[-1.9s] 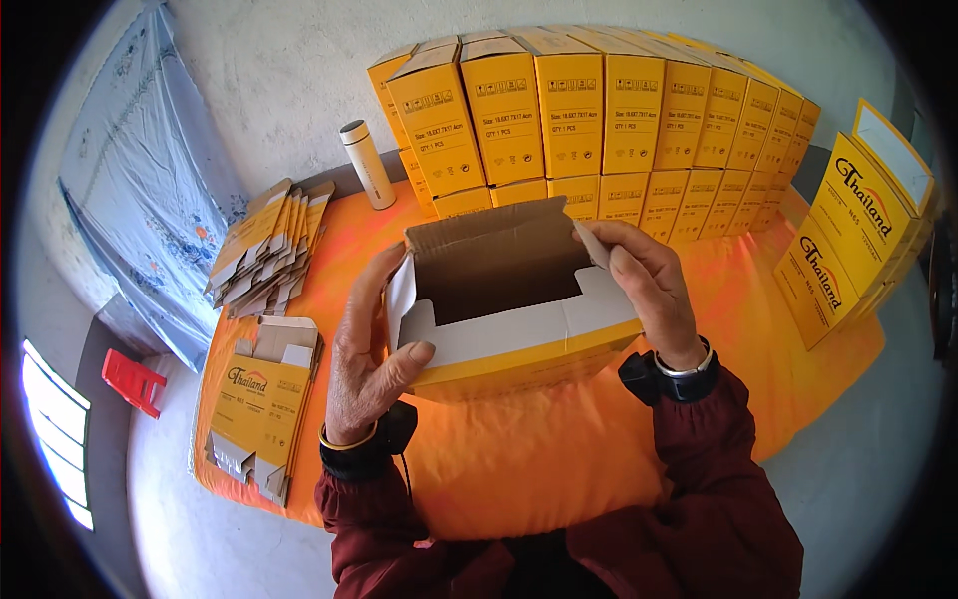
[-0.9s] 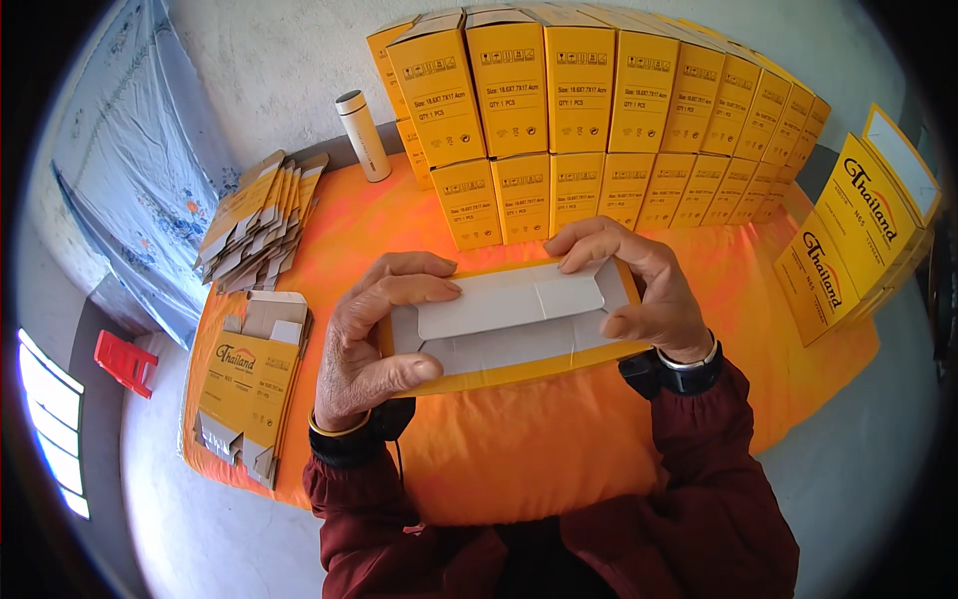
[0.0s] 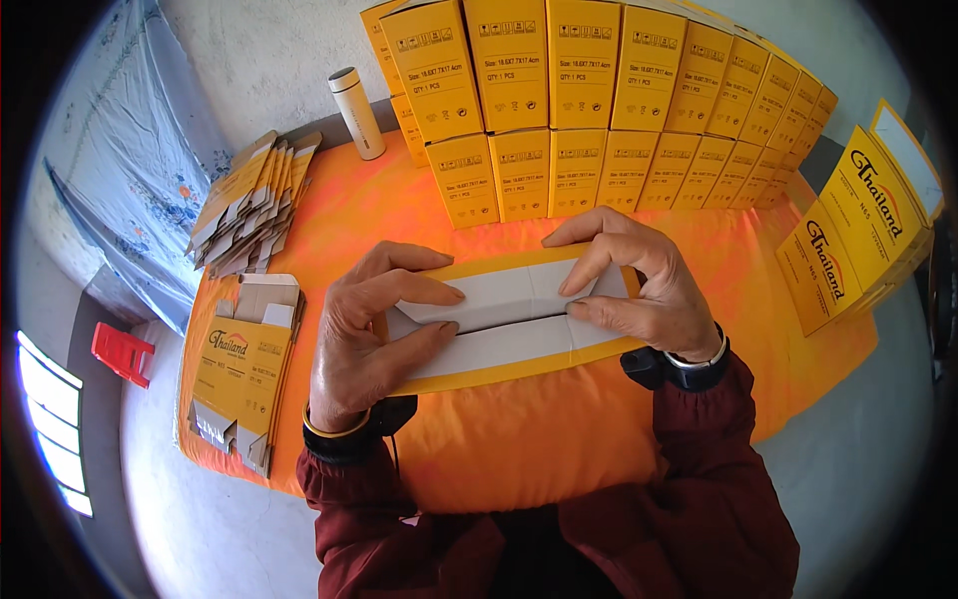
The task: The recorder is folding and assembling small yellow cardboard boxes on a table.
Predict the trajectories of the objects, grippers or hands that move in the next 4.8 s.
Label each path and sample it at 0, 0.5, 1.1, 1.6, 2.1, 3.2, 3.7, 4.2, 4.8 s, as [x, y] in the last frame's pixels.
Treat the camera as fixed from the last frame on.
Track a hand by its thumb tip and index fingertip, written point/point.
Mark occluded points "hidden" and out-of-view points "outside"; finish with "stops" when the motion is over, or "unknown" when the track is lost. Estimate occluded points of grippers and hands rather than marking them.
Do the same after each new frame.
yellow Thailand cardboard box: [506, 323] [505, 334] [516, 355] [512, 312] [511, 304] [490, 284] [490, 277] [487, 290] [494, 295]
left hand: [450, 332]/[456, 301] [450, 327]/[449, 291] [471, 394]/[465, 353] [494, 383]/[496, 321] [501, 376]/[489, 311] [398, 262]/[393, 225] [406, 275]/[392, 206] [398, 273]/[379, 228] [417, 290]/[422, 244]
right hand: [579, 314]/[572, 283] [567, 327]/[546, 269] [578, 366]/[577, 351] [566, 376]/[554, 348] [552, 370]/[557, 336] [607, 207]/[582, 198] [591, 217]/[566, 202] [574, 256]/[568, 212] [570, 282]/[561, 231]

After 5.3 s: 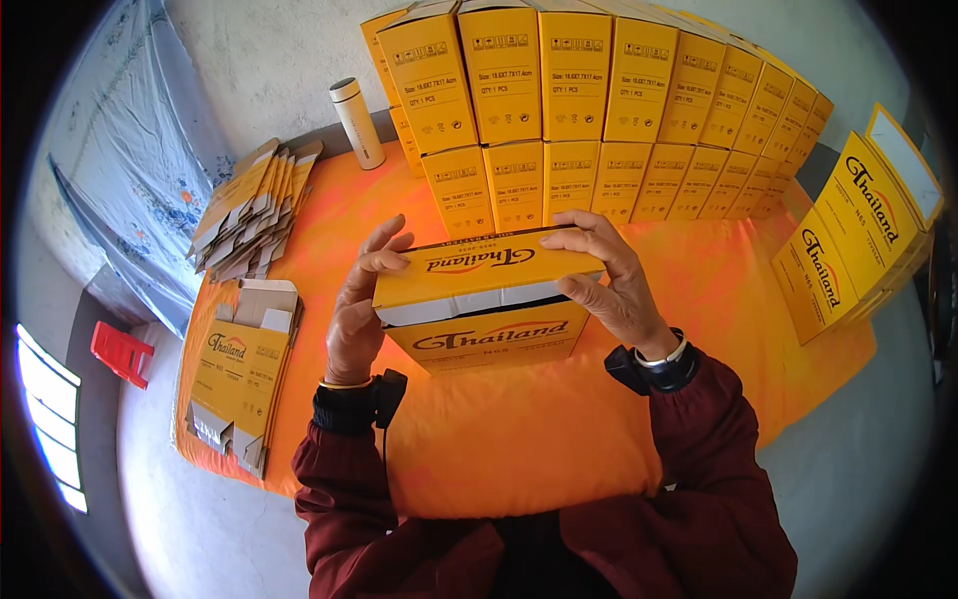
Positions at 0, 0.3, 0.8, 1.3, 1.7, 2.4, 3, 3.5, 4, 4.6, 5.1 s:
yellow Thailand cardboard box: [488, 302] [473, 307] [471, 313] [469, 319] [189, 351] [384, 177] [405, 173] [401, 180] stops
yellow Thailand cardboard box: [239, 374] [239, 374] [239, 374] [239, 374] [239, 374] [239, 374] [239, 374] [239, 374] [240, 372] [294, 369] [310, 364]
left hand: [379, 307]/[405, 263] [423, 317]/[427, 273] [436, 324]/[446, 289] [446, 336]/[409, 229] [340, 330]/[253, 230] [441, 211]/[398, 174] [387, 241]/[373, 215] [283, 362]/[254, 335] [298, 379]/[264, 353] [353, 394]/[333, 359] [282, 365]/[251, 344]
right hand: [563, 291]/[549, 245] [570, 293]/[554, 250] [580, 306]/[560, 271] [580, 281]/[557, 246] [552, 290]/[548, 294] [559, 312]/[553, 308] [525, 316]/[522, 312] [535, 306]/[531, 301] [559, 299]/[555, 295] [548, 300]/[543, 296] [549, 302]/[546, 298]

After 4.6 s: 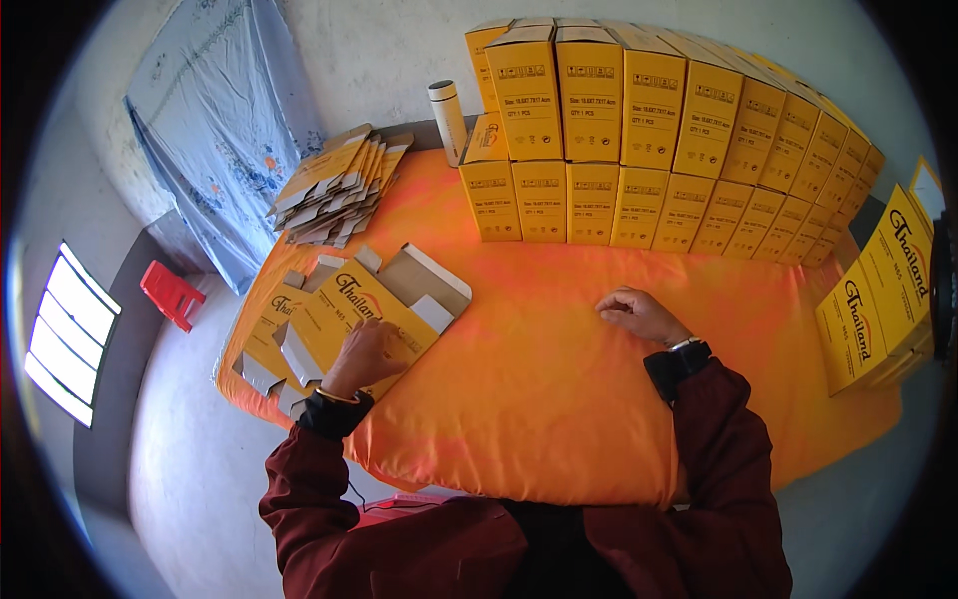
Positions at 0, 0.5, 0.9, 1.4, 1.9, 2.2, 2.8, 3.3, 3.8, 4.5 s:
yellow Thailand cardboard box: [364, 323] [372, 330] [367, 338] [400, 316] [524, 288] [558, 329] [571, 337] [553, 352] [577, 295] [570, 312]
left hand: [403, 369]/[390, 333] [338, 330]/[312, 306] [317, 321]/[298, 306] [296, 282]/[290, 283] [436, 306]/[401, 229] [501, 356]/[473, 255] [470, 384]/[470, 296] [504, 357]/[493, 282] [470, 319]/[483, 309] [429, 351]/[429, 283]
right hand: [603, 315]/[599, 311] [604, 317]/[601, 313] [588, 318]/[585, 314] [587, 318]/[580, 313] [652, 252]/[621, 221] [638, 276]/[600, 264] [706, 265]/[645, 242] [662, 272]/[630, 250] [698, 302]/[643, 270] [625, 368]/[636, 262]

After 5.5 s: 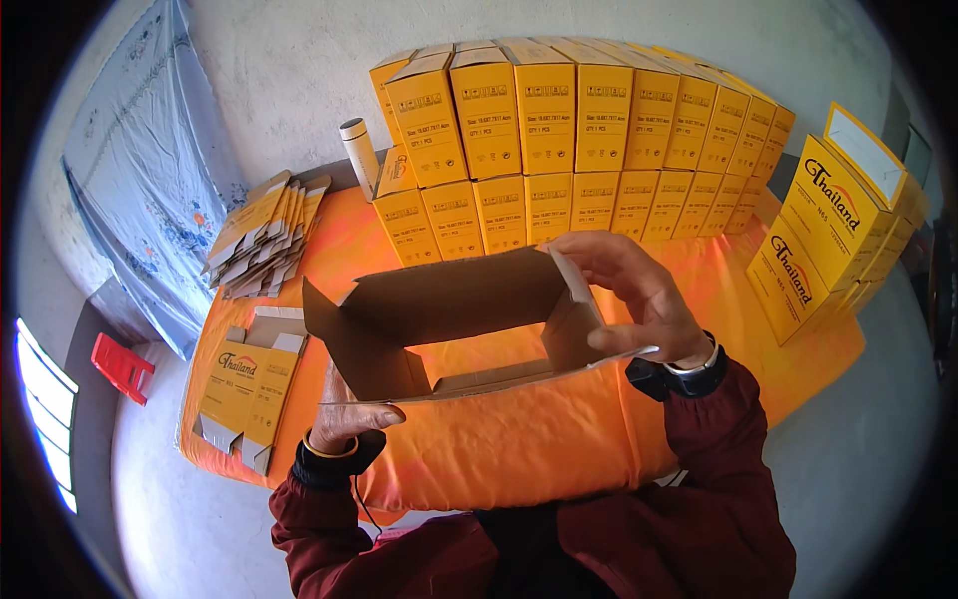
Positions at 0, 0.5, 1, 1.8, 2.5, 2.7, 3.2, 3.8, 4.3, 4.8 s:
yellow Thailand cardboard box: [467, 329] [474, 336] [469, 342] [478, 360] [482, 360] [480, 352] [489, 359] stops
left hand: [392, 421]/[380, 329] [382, 455]/[291, 280] [382, 435]/[304, 322] [370, 368]/[329, 306] [378, 376]/[344, 315] [393, 379]/[363, 306] [361, 363]/[344, 298] [356, 367]/[345, 307] [348, 362]/[335, 303] [374, 363]/[322, 272]
right hand: [605, 335]/[568, 247] [612, 309]/[580, 237] [609, 307]/[570, 257] [587, 328]/[596, 296] [606, 316]/[573, 295] [597, 310]/[570, 286] [622, 336]/[581, 271] [623, 323]/[573, 270] [609, 304]/[592, 232] [626, 334]/[579, 290]

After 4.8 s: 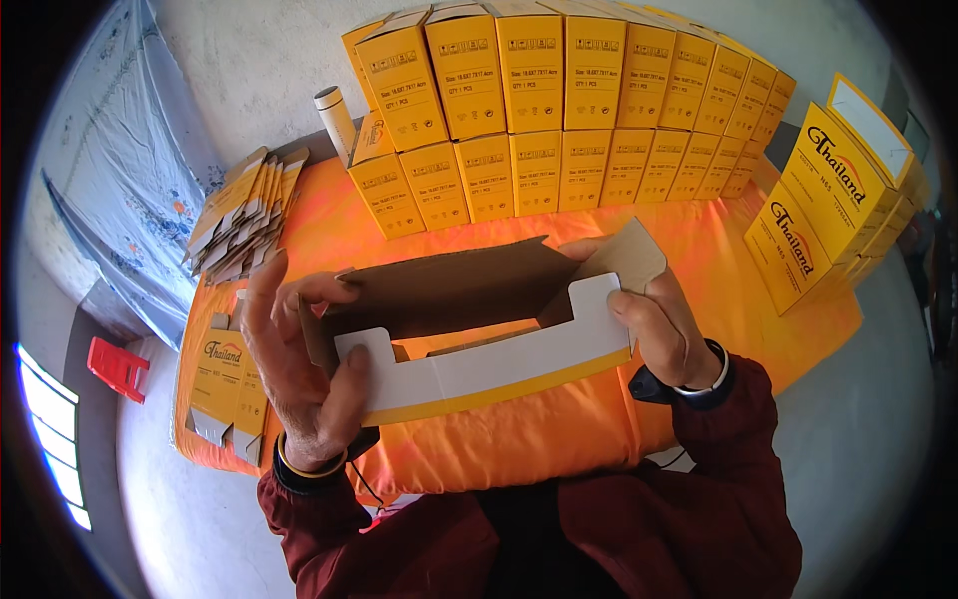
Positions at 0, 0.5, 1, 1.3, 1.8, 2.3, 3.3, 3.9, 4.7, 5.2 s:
yellow Thailand cardboard box: [476, 335] [474, 331] [467, 320] [461, 323] [465, 323] [476, 326] [478, 337] [476, 332] [477, 331] [484, 363]
left hand: [350, 349]/[286, 253] [364, 361]/[310, 260] [348, 356]/[315, 247] [337, 363]/[291, 259] [368, 368]/[337, 270] [415, 392]/[401, 331] [417, 388]/[407, 319] [429, 337]/[426, 307] [434, 335]/[424, 297] [421, 386]/[409, 337]
right hand: [625, 306]/[572, 258] [616, 297]/[565, 255] [577, 272]/[542, 241] [587, 295]/[566, 281] [579, 281]/[567, 276] [572, 295]/[570, 260] [558, 328]/[566, 286] [530, 313]/[521, 284] [529, 299]/[517, 255] [545, 336]/[532, 280]

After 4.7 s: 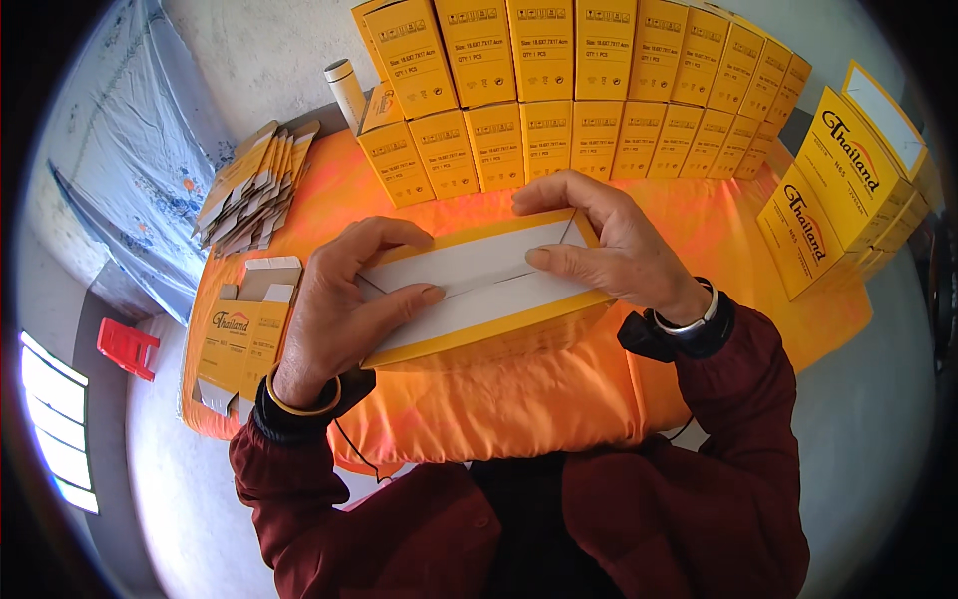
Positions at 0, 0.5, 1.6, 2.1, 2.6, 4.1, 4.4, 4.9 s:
yellow Thailand cardboard box: [479, 291] [486, 325] [478, 360] [486, 298] [487, 277] [484, 280] [483, 277] [484, 272]
left hand: [435, 293]/[426, 256] [421, 346]/[410, 297] [425, 366]/[402, 323] [450, 348]/[437, 292] [451, 328]/[468, 292] [451, 384]/[468, 341] [455, 381]/[470, 344] [451, 356]/[463, 338]
right hand: [533, 259]/[521, 217] [548, 299]/[537, 244] [559, 379]/[546, 311] [543, 333]/[521, 296] [529, 320]/[507, 290] [524, 326]/[507, 288] stops

